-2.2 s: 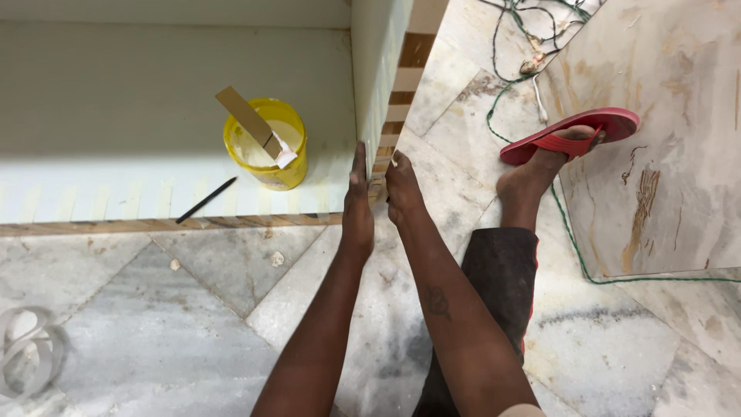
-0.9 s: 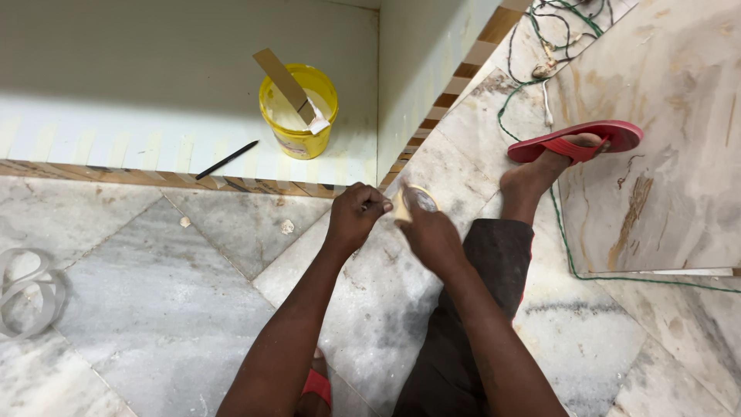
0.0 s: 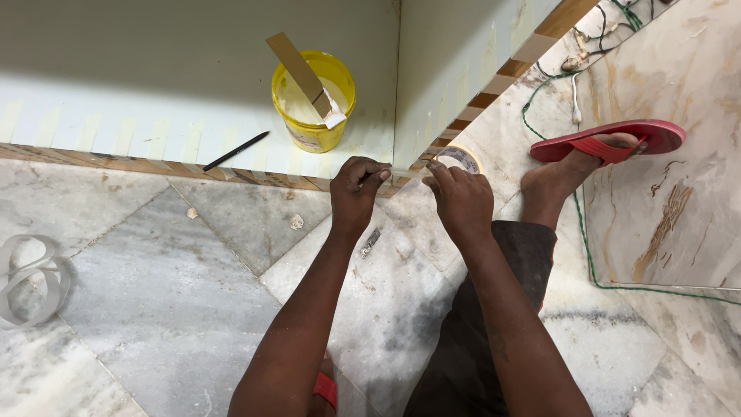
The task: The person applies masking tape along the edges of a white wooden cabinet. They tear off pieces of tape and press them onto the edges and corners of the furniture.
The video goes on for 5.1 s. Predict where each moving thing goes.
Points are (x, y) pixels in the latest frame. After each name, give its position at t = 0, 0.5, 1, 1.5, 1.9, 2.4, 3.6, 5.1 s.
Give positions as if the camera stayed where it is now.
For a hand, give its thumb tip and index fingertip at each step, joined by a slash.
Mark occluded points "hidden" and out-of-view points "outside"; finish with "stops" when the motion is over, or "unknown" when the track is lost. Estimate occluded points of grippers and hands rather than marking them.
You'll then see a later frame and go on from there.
roll of cream masking tape: (456, 163) (469, 147) hidden hidden hidden (434, 146) (418, 215) (456, 172)
left hand: (386, 172)/(384, 171) (389, 159)/(387, 160) (409, 143)/(394, 122) (415, 169)/(401, 135) (424, 167)/(409, 150) (435, 179)/(403, 145) (404, 225)/(395, 215) (377, 179)/(374, 179)
right hand: (425, 181)/(431, 165) (430, 168)/(442, 157) (438, 142)/(437, 142) (439, 139)/(440, 144) (439, 138)/(443, 141) (433, 137)/(443, 129) (405, 236)/(400, 207) (427, 183)/(432, 173)

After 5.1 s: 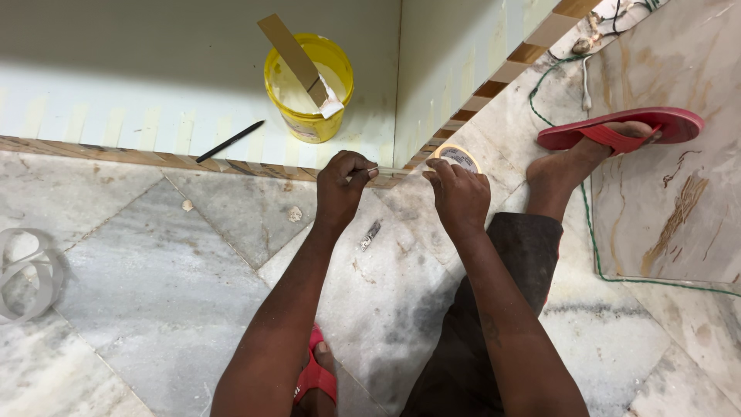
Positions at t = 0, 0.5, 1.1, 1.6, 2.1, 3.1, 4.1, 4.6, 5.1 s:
roll of cream masking tape: (456, 162) (465, 128) hidden hidden (441, 136) (439, 153) (449, 241) (431, 259) (427, 255)
left hand: (372, 171)/(369, 171) (396, 138)/(395, 138) (404, 129)/(394, 106) (417, 160)/(399, 138) (423, 148)/(402, 143) (378, 139)/(376, 121) (393, 201)/(382, 185) (395, 178)/(386, 169) (406, 171)/(392, 166)
right hand: (425, 174)/(431, 164) (431, 149)/(434, 150) (441, 138)/(437, 137) (437, 128)/(431, 131) (453, 100)/(451, 101) (458, 143)/(454, 125) (453, 230)/(461, 213) (425, 249)/(436, 232) (422, 246)/(432, 229)

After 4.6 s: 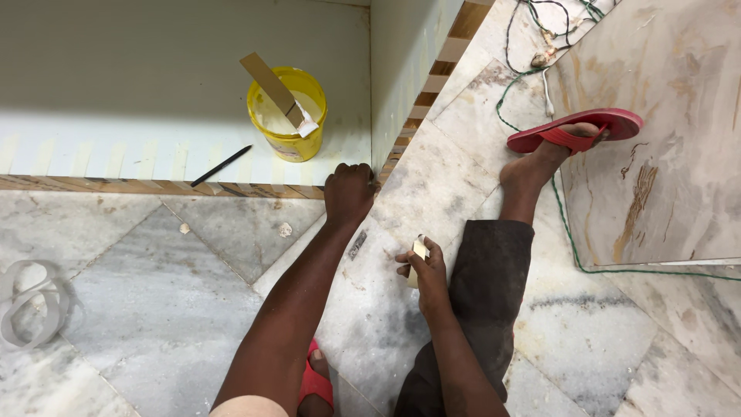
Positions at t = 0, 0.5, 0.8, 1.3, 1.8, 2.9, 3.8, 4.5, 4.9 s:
roll of cream masking tape: (417, 262) (413, 259) (413, 258) (414, 259) (410, 285) (396, 296) hidden outside outside
left hand: (377, 187)/(368, 180) (384, 180)/(371, 177) (378, 171)/(374, 171) (380, 185)/(377, 161) (372, 202)/(355, 156) (382, 169)/(367, 127) unknown
right hand: (410, 252)/(421, 237) (407, 250)/(416, 235) (407, 248)/(417, 233) (408, 253)/(418, 236) (403, 279)/(417, 258) (389, 290)/(405, 268) unknown

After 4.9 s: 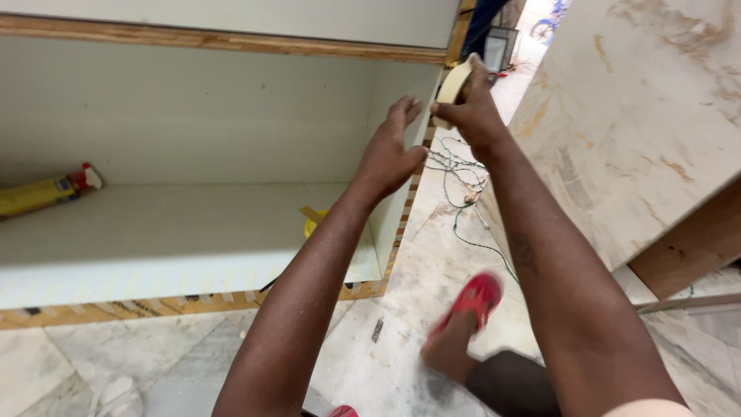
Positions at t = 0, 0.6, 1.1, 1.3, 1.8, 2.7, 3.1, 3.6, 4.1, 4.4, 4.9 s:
roll of cream masking tape: (453, 91) (491, 83) (514, 75) (504, 58) (475, 72) (495, 58) (488, 48) outside outside outside outside
left hand: (419, 153)/(406, 95) (457, 119)/(439, 59) (467, 83)/(455, 65) (456, 61)/(451, 54) (424, 104)/(422, 139) (458, 50)/outside (457, 37)/outside outside outside outside outside
right hand: (434, 110)/(477, 57) (496, 106)/(512, 39) (515, 84)/(534, 49) (504, 68)/(524, 35) (455, 88)/(491, 51) (481, 71)/(504, 37) (479, 59)/(496, 27) (501, 4)/outside outside outside (483, 2)/outside

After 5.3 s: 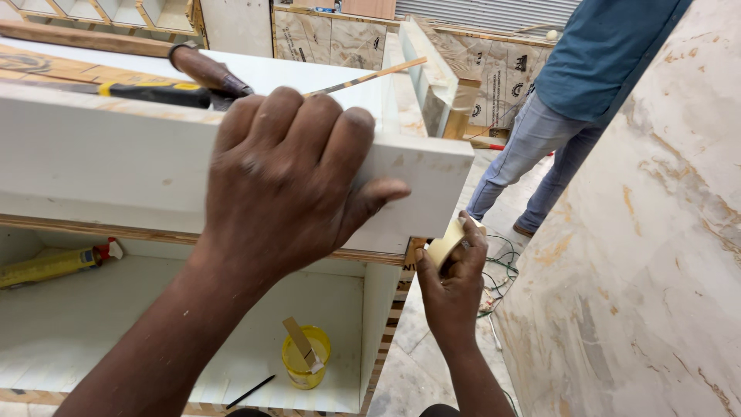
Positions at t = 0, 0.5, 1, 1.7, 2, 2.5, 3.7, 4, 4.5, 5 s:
roll of cream masking tape: (450, 243) (461, 233) (464, 220) (512, 210) (499, 213) (514, 212) hidden hidden hidden hidden
white wooden drawer: (214, 156) (291, 178) (303, 173) stops
left hand: (411, 188)/(344, 136) (352, 237)/(324, 181) (488, 335)/(509, 311) (458, 258)/(426, 222) (462, 277)/(438, 243) (471, 282)/(450, 246) (426, 203)/(432, 196) (460, 234)/(456, 214) (456, 189)/(446, 183) (459, 177)/(446, 156)
right hand: (422, 253)/(466, 217) (422, 244)/(460, 206) (434, 235)/(465, 194) (494, 224)/(513, 173) (501, 237)/(518, 168) (515, 234)/(506, 184) (476, 170)/(478, 176) (468, 155)/(478, 163) (457, 133)/(480, 143) (452, 132)/(472, 140)

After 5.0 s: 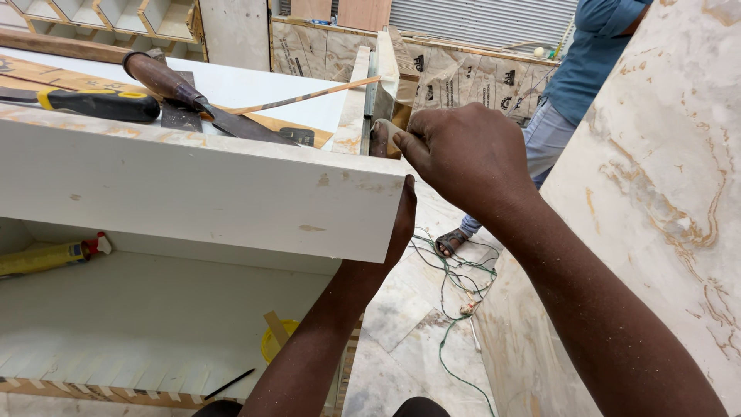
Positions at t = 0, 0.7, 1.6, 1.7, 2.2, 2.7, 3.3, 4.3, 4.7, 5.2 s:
roll of cream masking tape: hidden hidden (474, 190) hidden hidden hidden (421, 150) (416, 156) (458, 208) (421, 254)
left hand: (409, 181)/(394, 160) (414, 175)/(397, 139) (404, 173)/(372, 117) (407, 174)/(376, 119) (425, 143)/(393, 115) (425, 139)/(397, 127) (421, 140)/(392, 127) (404, 184)/(391, 156) (359, 221)/(355, 209) (284, 231)/(252, 208)
right hand: (397, 137)/(420, 145) (402, 138)/(417, 148) (417, 142)/(424, 156) (424, 143)/(427, 149) (418, 125)/(417, 126) (419, 125)/(415, 128) (442, 116)/(419, 117) (433, 133)/(428, 116) (457, 195)/(462, 164) (399, 268)/(421, 227)

